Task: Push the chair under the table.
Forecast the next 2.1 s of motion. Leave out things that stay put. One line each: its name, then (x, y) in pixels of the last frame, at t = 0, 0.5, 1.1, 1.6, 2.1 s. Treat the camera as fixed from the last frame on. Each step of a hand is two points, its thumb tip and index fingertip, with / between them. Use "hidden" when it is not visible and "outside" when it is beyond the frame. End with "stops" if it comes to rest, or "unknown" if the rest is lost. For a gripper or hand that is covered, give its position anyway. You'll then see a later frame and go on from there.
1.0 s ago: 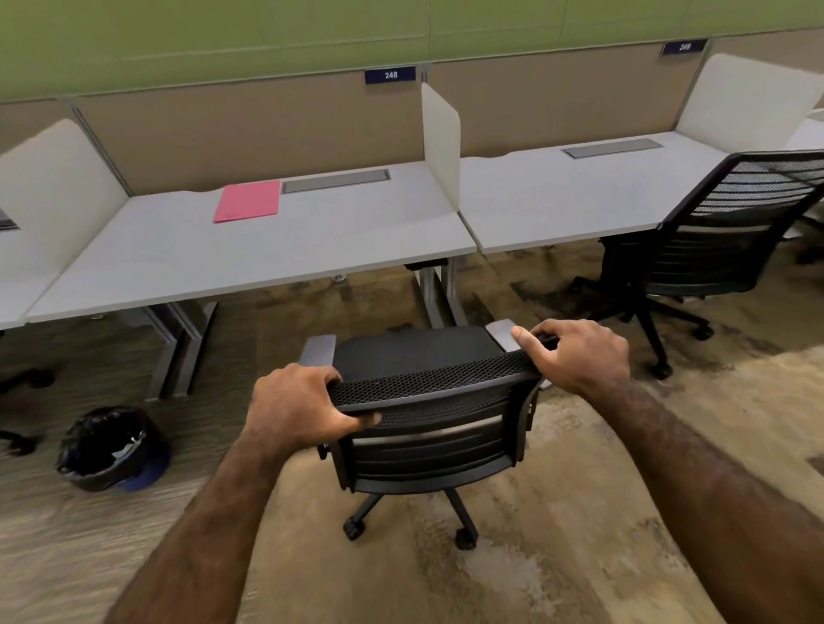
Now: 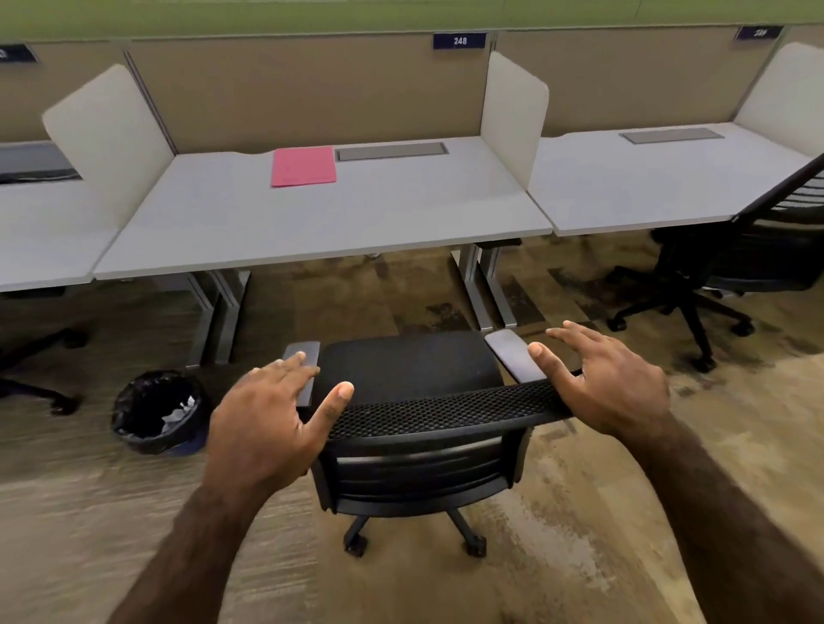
black mesh-back office chair: (425, 440) (355, 403) (317, 335) (299, 271) (285, 237)
left hand: (345, 388)/(318, 369) (277, 342)/(258, 333) (240, 266)/(221, 275) (216, 216)/(205, 224) (203, 187)/(197, 197)
right hand: (536, 348)/(551, 325) (456, 306)/(481, 305) (381, 240)/(413, 250) (348, 197)/(380, 226) (331, 173)/(362, 207)

